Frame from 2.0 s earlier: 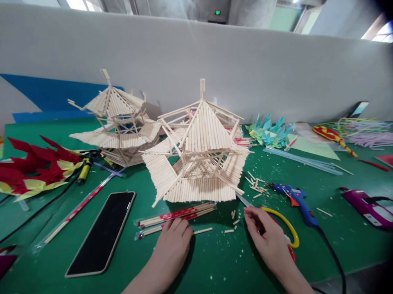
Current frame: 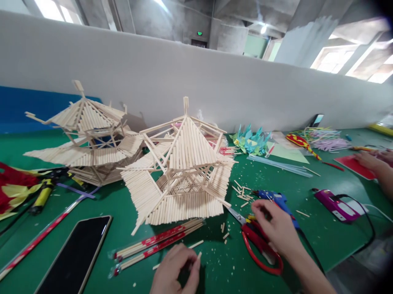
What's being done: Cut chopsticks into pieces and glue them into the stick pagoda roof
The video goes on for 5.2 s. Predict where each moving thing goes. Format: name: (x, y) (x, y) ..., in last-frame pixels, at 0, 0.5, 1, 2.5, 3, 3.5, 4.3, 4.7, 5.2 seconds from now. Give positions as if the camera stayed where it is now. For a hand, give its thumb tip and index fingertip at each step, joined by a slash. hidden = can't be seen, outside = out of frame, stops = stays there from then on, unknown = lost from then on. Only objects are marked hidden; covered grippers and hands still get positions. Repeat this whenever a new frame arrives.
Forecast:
short chopstick piece: (199, 256) hidden hidden hidden hidden (161, 214) (157, 196) (149, 175) (157, 166)
left hand: (197, 256)/(197, 264) (189, 245)/(189, 247) (189, 248)/(189, 244) unknown
right hand: (254, 209)/(251, 209) (259, 201)/(259, 199) (279, 200)/(282, 201) (252, 201)/(251, 206) (247, 196)/(244, 188) (177, 224)/(149, 230) (175, 193)/(162, 175) (166, 179)/(159, 164) (167, 175)/(159, 160)

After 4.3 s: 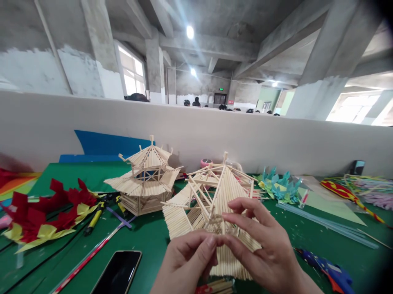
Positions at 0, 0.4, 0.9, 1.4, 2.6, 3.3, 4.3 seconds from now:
short chopstick piece: (217, 238) (207, 216) (211, 209) (214, 208) stops
left hand: (219, 237)/(223, 255) (204, 220)/(208, 214) (212, 209)/(212, 219) (218, 209)/(214, 220) (219, 207)/(214, 219) (216, 202)/(210, 218) (219, 204)/(212, 218)
right hand: (229, 238)/(223, 219) (221, 222)/(216, 208) (219, 218)/(215, 204) (221, 217)/(218, 201) (223, 217)/(219, 206) (222, 215)/(216, 206) (222, 213)/(219, 205)

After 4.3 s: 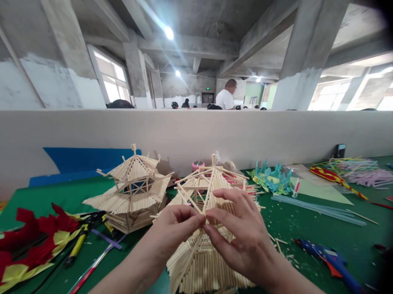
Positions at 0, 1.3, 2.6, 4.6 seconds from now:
blue hot glue gun: (324, 256) (324, 256) (324, 256) (344, 262)
left hand: (209, 214)/(202, 231) (207, 217)/(200, 235) (195, 237)/(205, 223) unknown
right hand: (213, 224)/(208, 216) (213, 227)/(206, 216) (219, 229)/(207, 215) (349, 288)/(342, 274)

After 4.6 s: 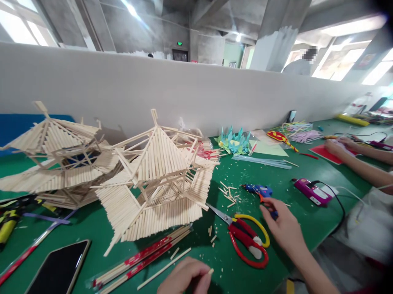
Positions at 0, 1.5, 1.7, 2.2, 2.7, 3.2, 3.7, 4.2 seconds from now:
red and yellow scissors: (242, 232) (242, 232) (242, 232) (242, 232) (238, 238) (236, 237) (240, 239) (244, 243)
short chopstick piece: hidden (188, 250) (189, 250) (194, 266) outside outside (199, 282) (194, 275)
right hand: (263, 209)/(262, 202) (263, 194)/(266, 191) (267, 202)/(272, 196) (266, 214)/(268, 208) (252, 241)/(250, 229) (247, 242)/(243, 223) (252, 245)/(249, 227) (253, 247)/(253, 236)

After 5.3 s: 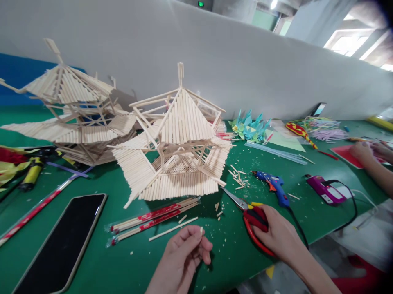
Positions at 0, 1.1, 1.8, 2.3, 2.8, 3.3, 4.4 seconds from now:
short chopstick piece: (202, 231) hidden (200, 221) (199, 229) (199, 232) (200, 234) (196, 228)
short chopstick piece: hidden (232, 172) (225, 216) (203, 232) (203, 235) (202, 234) (199, 228)
right hand: (257, 224)/(256, 211) (233, 173)/(231, 169) (224, 209)/(221, 215) (205, 227)/(203, 235) (201, 226)/(201, 232) (199, 225)/(201, 232) (205, 222)/(201, 230)

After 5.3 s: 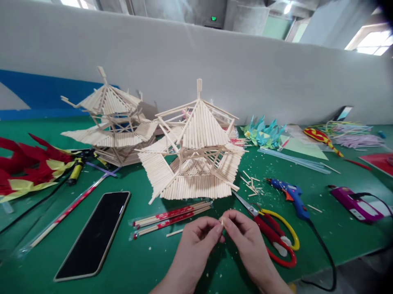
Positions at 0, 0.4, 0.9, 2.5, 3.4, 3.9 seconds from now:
short chopstick piece: (221, 224) (213, 227) (207, 229) hidden (164, 155) (165, 159)
short chopstick piece: (223, 221) (215, 223) (209, 227) (173, 155) (170, 157) (168, 161)
left hand: (225, 224)/(226, 233) (217, 230)/(214, 242) (208, 229)/(207, 238) unknown
right hand: (224, 218)/(222, 227) (220, 222)/(215, 225) (212, 226)/(208, 230) (181, 161)/(167, 153) (180, 165)/(166, 151) (177, 169)/(154, 151)

